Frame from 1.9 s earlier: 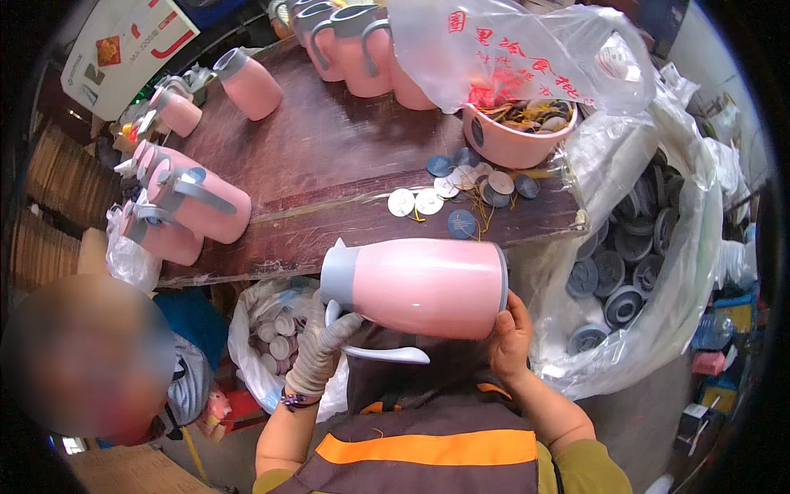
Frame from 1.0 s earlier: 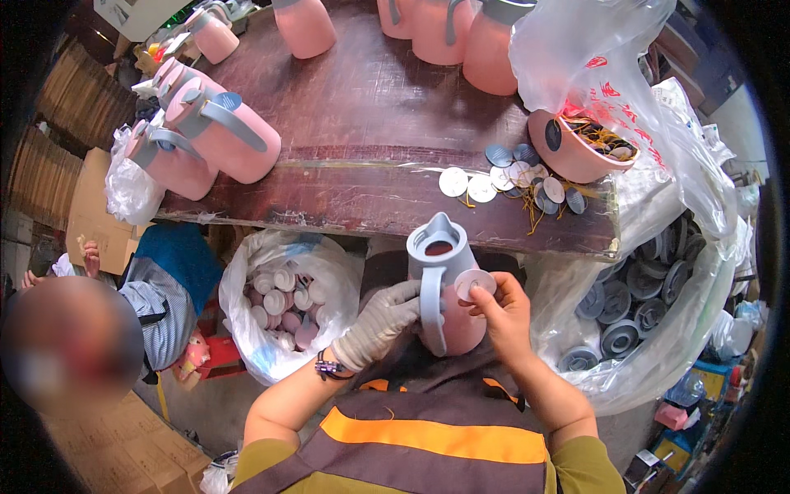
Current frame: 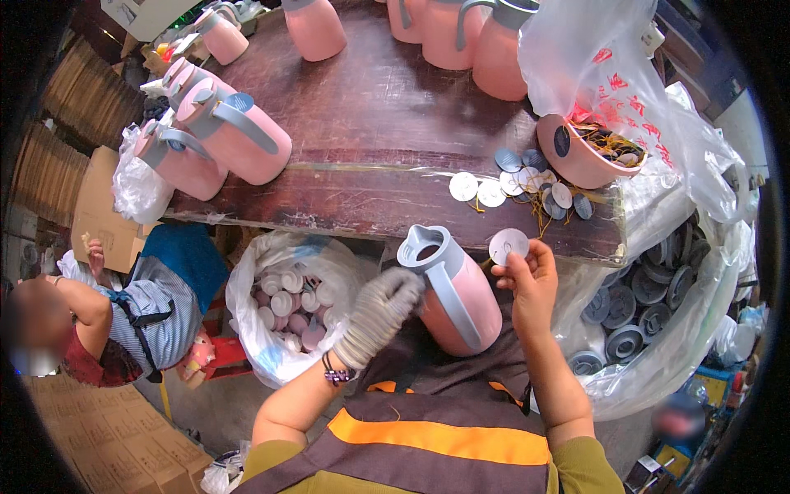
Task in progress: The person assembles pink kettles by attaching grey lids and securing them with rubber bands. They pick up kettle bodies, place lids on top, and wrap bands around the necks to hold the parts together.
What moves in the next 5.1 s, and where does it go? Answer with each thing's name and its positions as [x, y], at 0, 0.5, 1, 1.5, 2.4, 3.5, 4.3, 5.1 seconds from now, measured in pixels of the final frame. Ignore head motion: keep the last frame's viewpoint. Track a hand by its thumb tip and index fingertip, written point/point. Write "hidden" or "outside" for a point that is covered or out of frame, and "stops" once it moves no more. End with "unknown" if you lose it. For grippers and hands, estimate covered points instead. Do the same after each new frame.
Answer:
pink kettle with grey handle: [453, 294] [450, 291] [452, 293] [455, 295] [455, 295] [441, 317] [429, 309] [391, 299]
round tag with gold band: [509, 247] [457, 312] [465, 299] [502, 275] [484, 281] [374, 297] [430, 314] [352, 335]
left hand: [418, 290]/[422, 285] [441, 311]/[442, 298] [441, 307]/[441, 290] [436, 345]/[439, 355] [437, 277]/[431, 240] [387, 286]/[387, 277] [294, 307]/[283, 288] [367, 299]/[359, 269]
right hand: [514, 251]/[516, 244] [474, 302]/[466, 292] [474, 296]/[466, 293] [513, 274]/[506, 263] [492, 287]/[490, 278] [463, 311]/[465, 306] [457, 315]/[465, 307] [392, 343]/[398, 317]

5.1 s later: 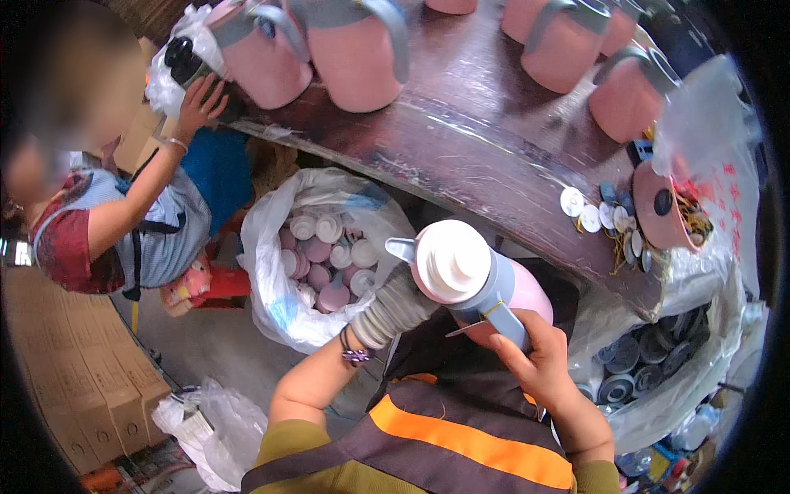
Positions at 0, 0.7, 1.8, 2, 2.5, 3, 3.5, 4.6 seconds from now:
pink kettle with grey handle: [494, 294] [533, 301] [526, 351] [531, 329] [536, 331] [544, 326] [541, 331] [421, 118]
round tag with gold band: [465, 329] [494, 332] hidden hidden hidden hidden [498, 371] [497, 205]
pink and white lid with grey lever: [449, 259] [496, 267] [542, 356] [561, 315] [525, 311] [536, 320] [514, 327] [427, 29]
left hand: [450, 283]/[452, 247] [489, 305]/[512, 217] [490, 334]/[519, 273] [511, 352]/[541, 261] [531, 260]/[507, 234] [528, 328]/[545, 265] [508, 351]/[535, 292] [467, 304]/[456, 277]
right hand: [492, 343]/[503, 316] [517, 345]/[529, 317] [590, 347]/[587, 332] [593, 337]/[586, 318] [547, 364]/[560, 345] [519, 368]/[527, 346] [529, 382]/[531, 356] [534, 151]/[518, 114]

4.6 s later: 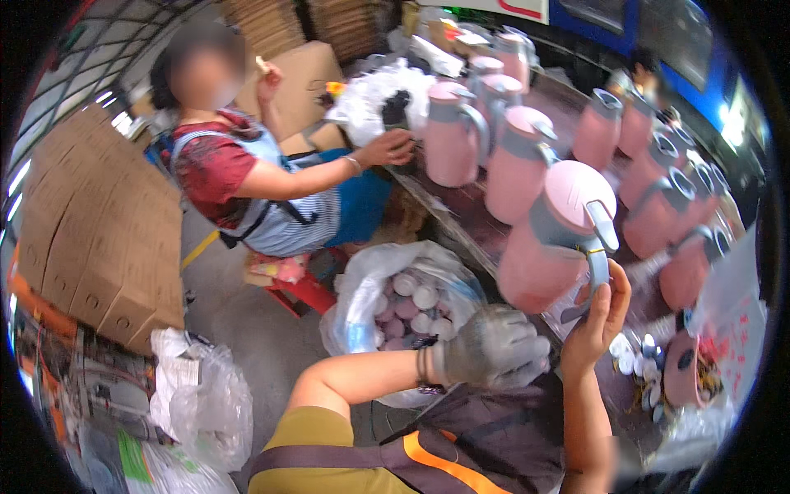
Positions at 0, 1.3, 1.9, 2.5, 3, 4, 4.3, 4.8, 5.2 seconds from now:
pink kettle with grey handle: [552, 245] [556, 147] stops
pink kettle with grey handle: [658, 216] [614, 254] [550, 446] [566, 419] [582, 428] [586, 397] [576, 401] [578, 398] [569, 412]
round tag with gold band: [625, 348] [625, 348] [625, 348] [625, 348] [625, 348] [625, 348] [625, 348] [608, 389] [583, 417]
pink and white lid with grey lever: [579, 195] [565, 103] stops
grey round base cap: hidden hidden hidden [586, 490] [612, 460] [601, 440] hidden hidden hidden
left hand: [534, 365]/[535, 345] [546, 227]/[537, 206] [556, 415]/[561, 391] [578, 359]/[571, 362] [548, 379]/[554, 385] [555, 387]/[560, 362] [552, 368]/[553, 355] [557, 403]/[563, 401] [568, 418]/[574, 412]
right hand: [606, 285]/[605, 262] [625, 284]/[616, 291] [590, 434]/[581, 429] outside [583, 484]/[600, 476] [599, 453]/[593, 438] [606, 412]/[606, 407] [599, 397]/[611, 388] [576, 426]/[577, 422]

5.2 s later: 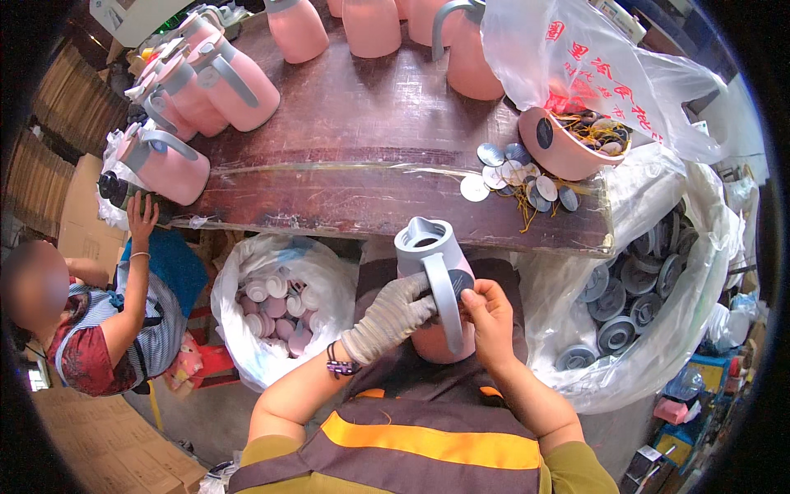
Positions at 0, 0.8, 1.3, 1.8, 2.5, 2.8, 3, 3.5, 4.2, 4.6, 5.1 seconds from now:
pink kettle with grey handle: [437, 294] [437, 294] [437, 294] [440, 292] [434, 301] [431, 307] [435, 316] [431, 314] [437, 318] [425, 311] [388, 292]
round tag with gold band: [459, 287] [455, 272] [452, 261] [445, 244] [417, 248] [408, 255] [400, 262] [380, 277] [400, 285] [386, 298] [317, 341]
left hand: [442, 301]/[448, 286] [373, 268]/[387, 276] [447, 286]/[449, 246] [441, 261]/[439, 230] [410, 262]/[410, 242] [405, 270]/[404, 252] [402, 277]/[402, 268] [370, 271]/[383, 255] [316, 312]/[318, 304] [314, 347]/[312, 347] [329, 313]/[308, 264]
right hand: [467, 295]/[467, 289] [470, 271]/[465, 274] [458, 274]/[462, 267] [453, 278]/[461, 252] [431, 270]/[433, 250] [430, 291]/[433, 256] [418, 315]/[423, 258] [438, 313]/[440, 269] [466, 320]/[469, 305] [446, 321]/[453, 309] [391, 360]/[383, 334]

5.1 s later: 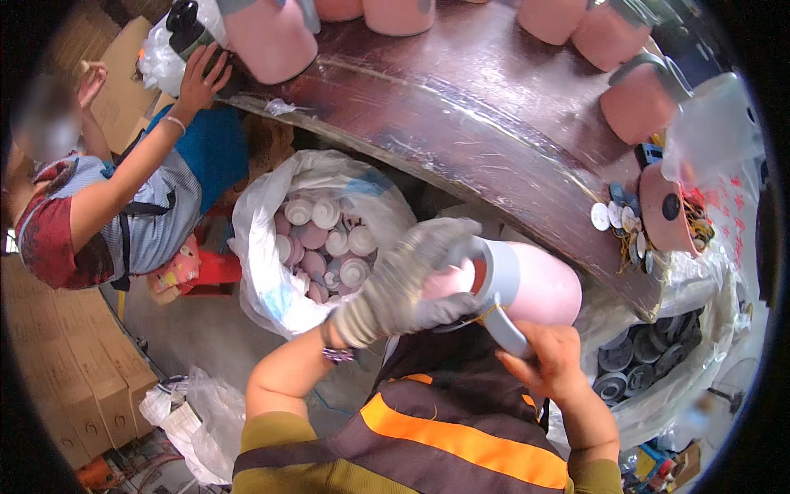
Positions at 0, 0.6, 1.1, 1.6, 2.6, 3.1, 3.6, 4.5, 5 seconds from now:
pink kettle with grey handle: [518, 287] [544, 339] [534, 316] [540, 295] [541, 306] [510, 307] [429, 118] [345, 10] [345, 10]
pink kettle with grey handle: [642, 99] [642, 99] [642, 99] [642, 99] [642, 99] [642, 99] [642, 99] [615, 84] [535, 336]
round tag with gold band: [454, 325] [490, 341] [515, 352] [516, 356] [519, 364] [512, 322] [412, 174] outside outside
pink and white lid with grey lever: [447, 279] [590, 355] [554, 313] [563, 294] [628, 360] [624, 302] [516, 72] outside outside
left hand: [466, 292]/[458, 224] [506, 362]/[534, 342] [494, 342]/[526, 263] [556, 323]/[543, 226] [509, 382]/[592, 340] [508, 372]/[566, 335] [517, 235]/[516, 212] [533, 161]/[565, 120] [532, 358]/[540, 328]
right hand: [500, 359]/[511, 332] [541, 384]/[544, 355] [553, 372]/[565, 344] [513, 382]/[522, 365] [559, 379]/[573, 347] [576, 318]/[576, 288] [538, 244]/[555, 202] [644, 156]/[648, 143] [622, 331]/[625, 326]

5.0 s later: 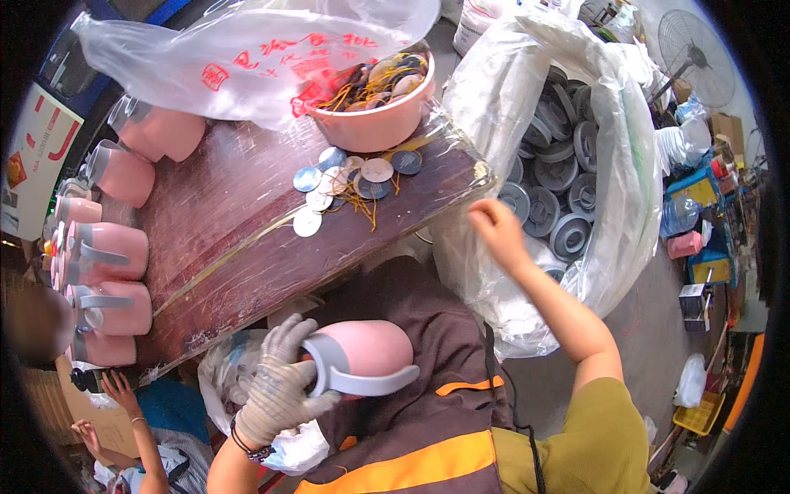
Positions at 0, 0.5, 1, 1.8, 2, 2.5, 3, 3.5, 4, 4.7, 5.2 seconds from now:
pink kettle with grey handle: [360, 357] [343, 332] [341, 331] [323, 337] [327, 339] [307, 337] [330, 352] [334, 354] [310, 356] [320, 376] [342, 356]
round tag with gold band: [306, 221] [306, 221] [306, 221] [306, 221] [306, 221] [306, 221] [306, 221] [306, 221] [306, 221] [313, 248] [363, 236]
grey round base cap: [570, 237] [558, 231] [388, 292] [365, 310] [365, 321] [342, 284] [330, 355] [385, 333] [339, 342] hidden hidden
left hand: [334, 397]/[320, 372] [269, 349]/[277, 333] [275, 367]/[288, 345] [253, 367]/[275, 347] [260, 363]/[283, 350] [254, 396]/[239, 357] [252, 372]/[274, 355] [256, 376]/[270, 352] [246, 379]/[259, 360] [301, 344]/[304, 332] [297, 319]/[284, 309]
right hand: [474, 224]/[474, 215] [560, 237]/[563, 227] [419, 302]/[415, 286] [409, 357]/[393, 327] [414, 386]/[392, 355] [398, 287]/[376, 279] [384, 416]/[352, 360] [380, 291]/[357, 237] [379, 351]/[355, 300] [331, 278]/[319, 248] [362, 239]/[368, 230]

